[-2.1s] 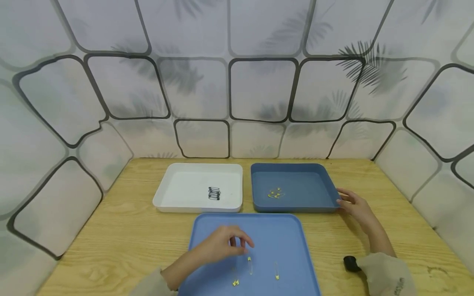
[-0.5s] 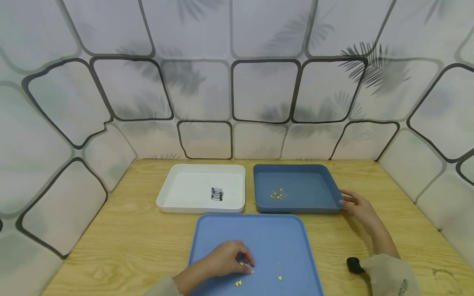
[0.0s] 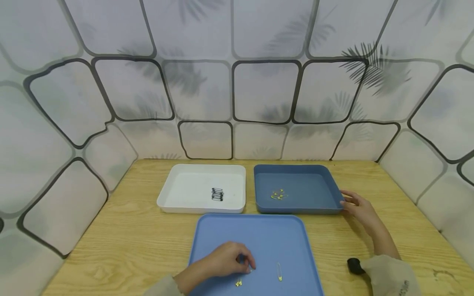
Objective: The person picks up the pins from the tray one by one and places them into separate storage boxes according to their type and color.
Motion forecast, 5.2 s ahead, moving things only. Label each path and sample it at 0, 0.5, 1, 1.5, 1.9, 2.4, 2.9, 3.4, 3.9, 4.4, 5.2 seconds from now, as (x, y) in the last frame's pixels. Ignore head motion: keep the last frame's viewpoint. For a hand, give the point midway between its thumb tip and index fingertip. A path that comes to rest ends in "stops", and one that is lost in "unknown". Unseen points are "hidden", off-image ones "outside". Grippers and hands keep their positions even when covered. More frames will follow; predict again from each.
gold safety pin: (247, 265) (247, 265) (247, 261) (249, 236) (252, 222) (259, 209) (265, 200) (271, 193) (274, 193) (277, 195) (277, 196)
left hand: (251, 269) (251, 268) (249, 258) (250, 234) (254, 221) (261, 207) (267, 199) (273, 191) (276, 190) (280, 192) (282, 192)

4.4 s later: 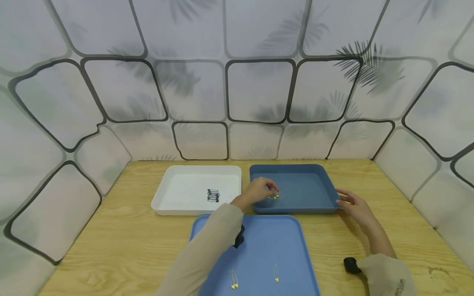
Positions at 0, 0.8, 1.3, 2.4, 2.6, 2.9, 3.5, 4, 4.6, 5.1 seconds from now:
left hand: (276, 192) (278, 192) (278, 192) (275, 201) (274, 207) (266, 216) (251, 242) (242, 261) (237, 270) (234, 275)

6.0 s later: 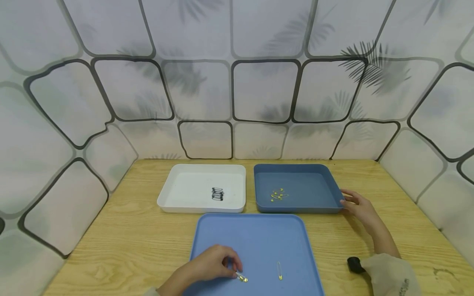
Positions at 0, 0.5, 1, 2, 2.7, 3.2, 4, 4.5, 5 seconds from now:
gold safety pin: (239, 276) (238, 273) (239, 269) (243, 242) (249, 212) (255, 203) (272, 194) (278, 193) (281, 195)
left hand: (238, 274) (238, 272) (239, 269) (243, 242) (251, 212) (256, 202) (272, 193) (277, 192) (282, 193)

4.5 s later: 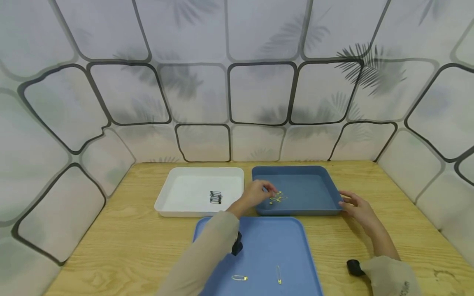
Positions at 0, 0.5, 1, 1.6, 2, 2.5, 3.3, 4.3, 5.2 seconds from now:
left hand: (275, 194) (281, 195) (282, 196) (282, 196) (282, 195) (283, 197) (274, 215) (250, 257) (239, 273)

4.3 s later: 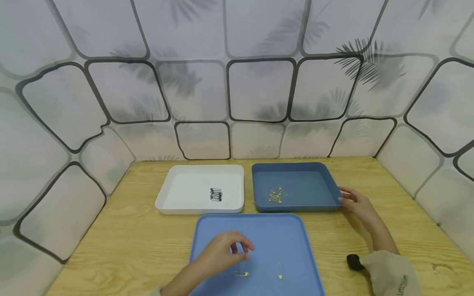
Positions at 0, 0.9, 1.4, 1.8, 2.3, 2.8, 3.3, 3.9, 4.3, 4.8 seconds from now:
left hand: (251, 254) (240, 270) (240, 271) (240, 271) (240, 272) (240, 273) (240, 272) (241, 273) (241, 275) (238, 268)

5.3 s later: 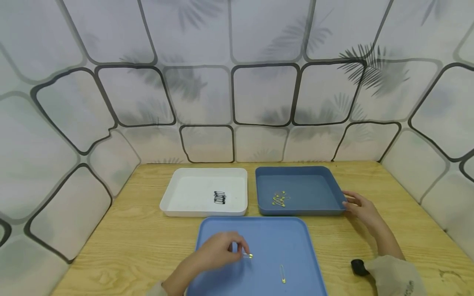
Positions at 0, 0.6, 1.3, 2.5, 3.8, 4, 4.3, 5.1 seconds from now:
gold safety pin: (247, 256) (258, 233) (269, 211) (279, 195) (281, 199) stops
left hand: (244, 254) (256, 232) (268, 210) (278, 194) (280, 197) stops

